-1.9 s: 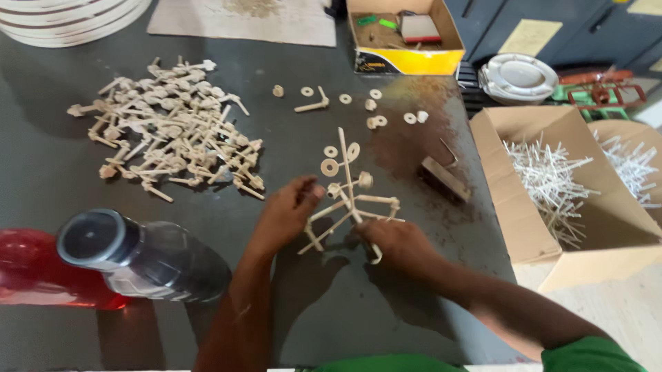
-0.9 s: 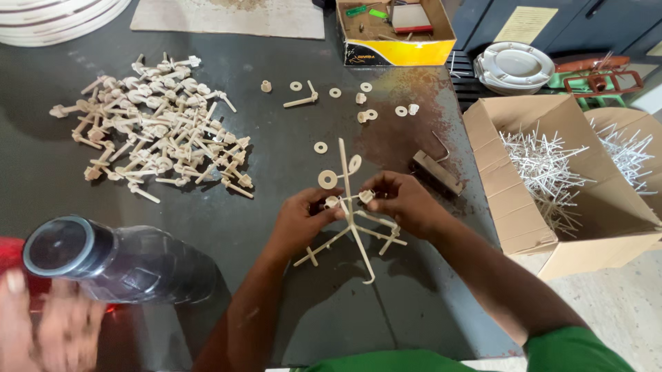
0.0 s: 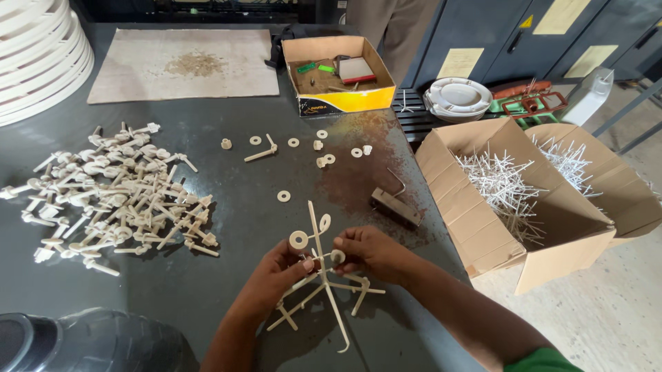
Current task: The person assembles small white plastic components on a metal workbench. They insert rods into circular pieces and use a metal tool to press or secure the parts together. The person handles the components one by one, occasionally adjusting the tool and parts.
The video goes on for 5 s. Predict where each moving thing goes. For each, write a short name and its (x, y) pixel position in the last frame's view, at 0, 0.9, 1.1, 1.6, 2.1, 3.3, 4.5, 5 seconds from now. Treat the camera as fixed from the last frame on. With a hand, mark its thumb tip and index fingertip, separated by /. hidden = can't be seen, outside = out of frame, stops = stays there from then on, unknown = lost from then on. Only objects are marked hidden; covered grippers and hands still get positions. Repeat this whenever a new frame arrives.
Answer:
white branched plastic sprue: (325, 279) (333, 295) (334, 289) (330, 289) (515, 301) (466, 161) (470, 117) (468, 110)
white plastic wing nut: (308, 262) (311, 275) (313, 273) (294, 286) (464, 280) (448, 150) (454, 106) (459, 107)
white plastic wing nut: (337, 256) (350, 274) (349, 273) (347, 276) hidden (462, 154) hidden hidden
white plastic washer: (299, 240) (309, 256) (307, 254) (292, 264) (467, 258) (438, 146) (443, 110) (446, 105)
white plastic washer: (325, 222) (338, 240) (336, 238) (318, 245) hidden (447, 136) (446, 101) (450, 95)
white L-shaped plastic hinge bolt: (282, 306) (290, 317) (294, 313) (301, 312) (504, 339) (464, 180) (470, 127) (458, 119)
white L-shaped plastic hinge bolt: (364, 283) (376, 303) (376, 301) (468, 306) (560, 310) (498, 152) (486, 106) hidden
left hand: (309, 262)/(314, 253) (319, 282)/(324, 267) (318, 282)/(317, 267) (301, 292)/(303, 278) (480, 277)/(478, 282) (458, 145)/(453, 154) (463, 107)/(455, 105) (455, 99)/(451, 109)
right hand: (337, 239)/(336, 252) (353, 261)/(343, 260) (351, 263)/(343, 264) (342, 287)/(338, 268) (519, 276)/(504, 255) (469, 152)/(460, 157) (454, 114)/(448, 123) (459, 105)/(455, 113)

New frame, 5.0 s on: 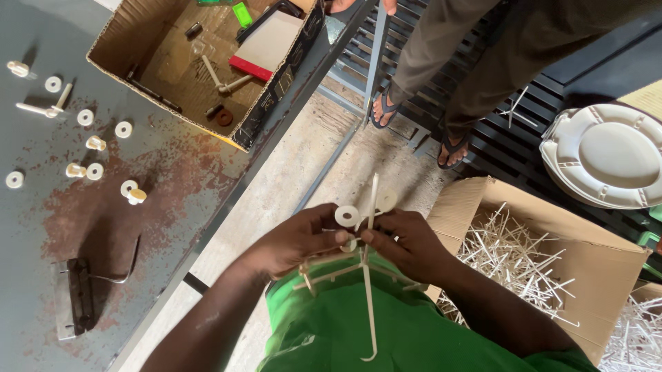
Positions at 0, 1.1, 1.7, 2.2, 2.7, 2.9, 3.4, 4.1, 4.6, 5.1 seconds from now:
white branched plastic sprue: (365, 260) (300, 290) outside outside outside outside outside (24, 315) outside outside
white plastic wing nut: (349, 244) (237, 307) outside outside outside outside outside outside outside outside
white plastic washer: (346, 216) (267, 254) outside outside outside outside outside hidden hidden outside
white plastic washer: (387, 202) (301, 229) outside outside outside outside outside hidden hidden outside
white L-shaped plastic hinge bolt: (304, 270) hidden outside outside outside outside outside (11, 280) outside outside
white L-shaped plastic hinge bolt: hidden hidden outside outside outside outside (18, 361) (20, 356) outside outside
left hand: (342, 232)/(355, 228) (284, 286)/(288, 266) outside outside outside outside outside outside/(3, 219) outside outside
right hand: (367, 236)/(363, 236) (291, 271)/(293, 265) outside outside outside outside outside/(1, 293) (8, 253)/(21, 239) (4, 274)/(10, 254) outside

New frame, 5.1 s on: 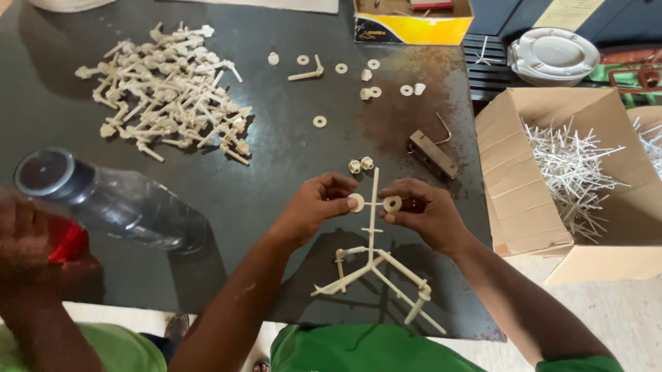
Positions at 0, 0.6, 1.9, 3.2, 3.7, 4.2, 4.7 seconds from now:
white branched plastic sprue: (371, 258) (389, 215) (413, 301) (407, 294) (392, 296) (393, 289) (390, 288)
white plastic washer: (355, 203) hidden hidden hidden hidden (330, 178) (338, 165)
white plastic washer: (392, 204) (401, 194) (423, 251) hidden hidden hidden (355, 136)
white L-shaped plastic hinge bolt: (341, 254) (349, 256) (360, 298) (357, 294) (342, 297) (340, 279) (339, 276)
white L-shaped plastic hinge bolt: (424, 290) hidden (469, 316) (457, 322) (444, 310) (439, 309) (437, 308)
left hand: (351, 202)/(352, 187) (366, 212)/(365, 217) (392, 266)/(393, 254) (346, 217)/(354, 209) (362, 216)/(376, 218) (329, 171)/(332, 167) (346, 137)/(351, 123)
right hand: (383, 211)/(379, 190) (399, 182)/(401, 179) (418, 265)/(411, 243) (411, 251)/(408, 259) (387, 248)/(369, 242) (403, 236)/(393, 247) (401, 234)/(390, 246)

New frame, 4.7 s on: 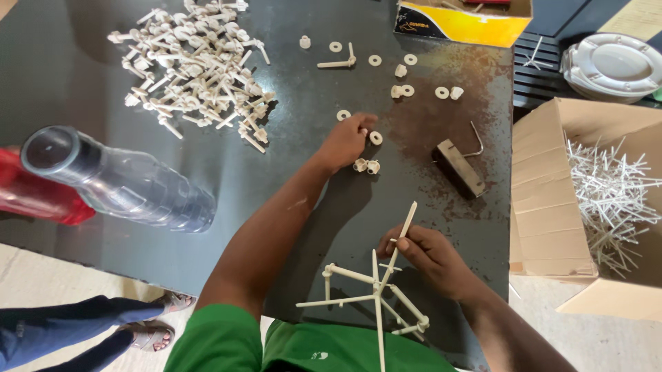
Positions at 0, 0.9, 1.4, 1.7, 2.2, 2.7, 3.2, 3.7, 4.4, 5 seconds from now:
white branched plastic sprue: (378, 292) (389, 245) (397, 240) (399, 236) (390, 268) (378, 251) (381, 241) (379, 247) stops
white plastic washer: (346, 158) (366, 134) stops
white L-shaped plastic hinge bolt: (329, 270) (354, 243) (355, 244) (344, 273) (328, 274) (318, 227) (323, 214) hidden hidden hidden
white L-shaped plastic hinge bolt: (423, 322) hidden hidden hidden hidden (396, 243) (419, 217) (415, 215) (385, 236) (422, 210)
left hand: (363, 131)/(372, 117) (363, 242)/(371, 228) (363, 218)/(376, 219) (352, 263)/(376, 244) (356, 260)/(364, 252) (347, 232)/(335, 249) (332, 226)/(318, 202) (356, 243)/(367, 229) (347, 242)/(351, 237) (359, 233)/(351, 232)

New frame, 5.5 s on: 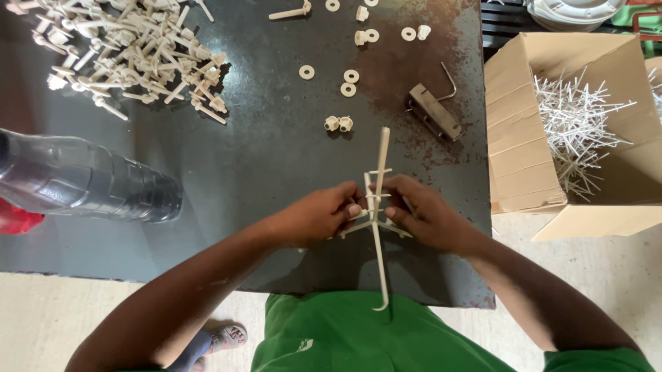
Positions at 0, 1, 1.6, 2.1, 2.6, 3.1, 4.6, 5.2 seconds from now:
white branched plastic sprue: (373, 219) (376, 223) (378, 234) (378, 234) (378, 234) (444, 159) hidden hidden
white L-shaped plastic hinge bolt: (361, 212) (334, 204) (336, 155) (360, 122) (375, 116) stops
white L-shaped plastic hinge bolt: (422, 194) (423, 256) (422, 203) (367, 184) (384, 145) stops
left hand: (360, 206)/(360, 208) (355, 217)/(354, 205) (336, 163)/(346, 160) (371, 161)/(361, 137) (351, 227)/(353, 208) (317, 178)/(318, 175) (326, 150)/(311, 152) (363, 133)/(342, 133)
right hand: (390, 206)/(380, 191) (376, 201)/(375, 208) (401, 179)/(397, 160) (386, 143)/(385, 106) (419, 218)/(410, 198) (457, 196)/(452, 185) (535, 197)/(531, 193) (502, 88)/(493, 81)

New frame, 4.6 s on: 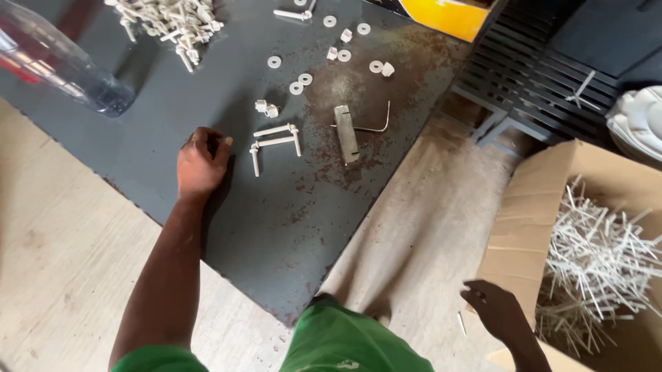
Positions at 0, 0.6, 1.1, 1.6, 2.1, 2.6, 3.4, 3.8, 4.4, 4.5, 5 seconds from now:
white plastic wing nut: (272, 111) (272, 111) (333, 111) (383, 112) (377, 103) (362, 125) (346, 135) (325, 154) (326, 154) (331, 150) hidden
slotted metal block tool: (346, 134) (346, 134) (346, 134) (352, 144) (355, 143) (362, 133) (366, 139) (355, 155) (356, 159) (359, 155) (352, 143)
metal Allen key: (385, 126) (385, 126) (385, 126) (385, 126) (385, 126) (385, 126) (385, 126) (381, 139) (369, 143) (370, 141) (372, 118)
left hand: (230, 139)/(219, 136) (266, 140)/(248, 132) (316, 105)/(307, 92) (379, 142)/(344, 134) (367, 125)/(349, 136) (384, 121)/(340, 114) (362, 119)/(345, 115) (346, 131)/(329, 134) (341, 142)/(328, 138) (347, 138)/(331, 135) (364, 127)/(347, 125)
right hand: (464, 294)/(468, 290) (426, 158)/(424, 149) (389, 95)/(380, 82) (401, 93)/(399, 85) (401, 85)/(386, 78) (381, 111)/(372, 102) (392, 125)/(366, 98) (408, 137)/(409, 132) (392, 142)/(395, 134) (392, 141)/(396, 134) (397, 124)/(390, 121)

